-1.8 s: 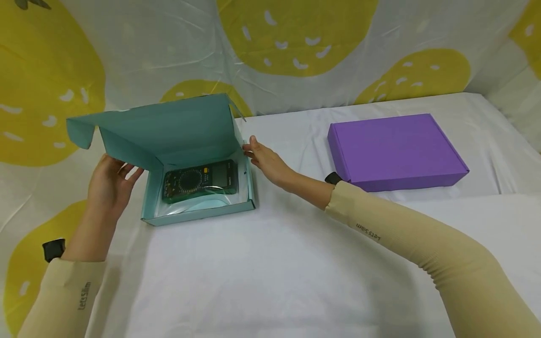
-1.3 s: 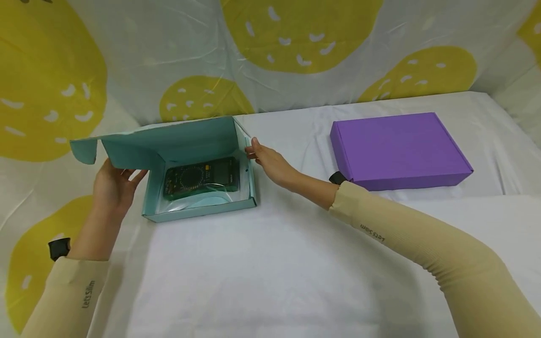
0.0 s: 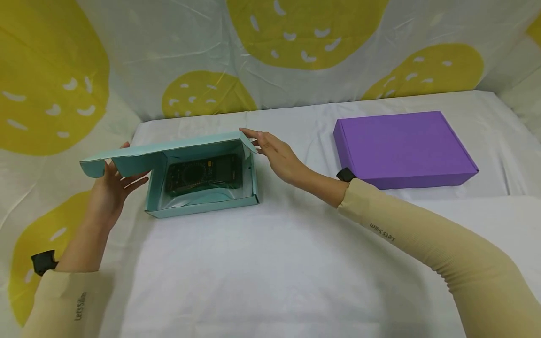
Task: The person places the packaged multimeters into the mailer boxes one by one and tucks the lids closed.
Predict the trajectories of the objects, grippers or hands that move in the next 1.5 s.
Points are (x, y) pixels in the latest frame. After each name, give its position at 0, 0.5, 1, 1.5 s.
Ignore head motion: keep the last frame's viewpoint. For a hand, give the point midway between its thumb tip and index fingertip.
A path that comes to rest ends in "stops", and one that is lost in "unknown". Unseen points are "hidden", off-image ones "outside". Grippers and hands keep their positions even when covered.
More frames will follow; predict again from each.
left hand: (123, 151) (124, 158) (139, 171) (146, 179)
right hand: (254, 133) (254, 140) (255, 156) (253, 167)

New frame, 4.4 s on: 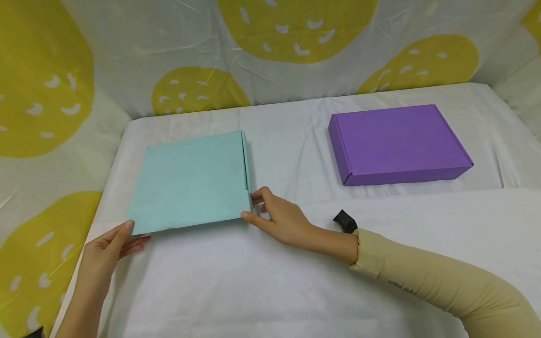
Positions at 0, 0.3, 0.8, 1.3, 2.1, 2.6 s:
left hand: (138, 223) (140, 225) (142, 227) (146, 226) (137, 203) (142, 190)
right hand: (253, 207) (253, 208) (254, 210) (255, 210) (250, 183) (248, 171)

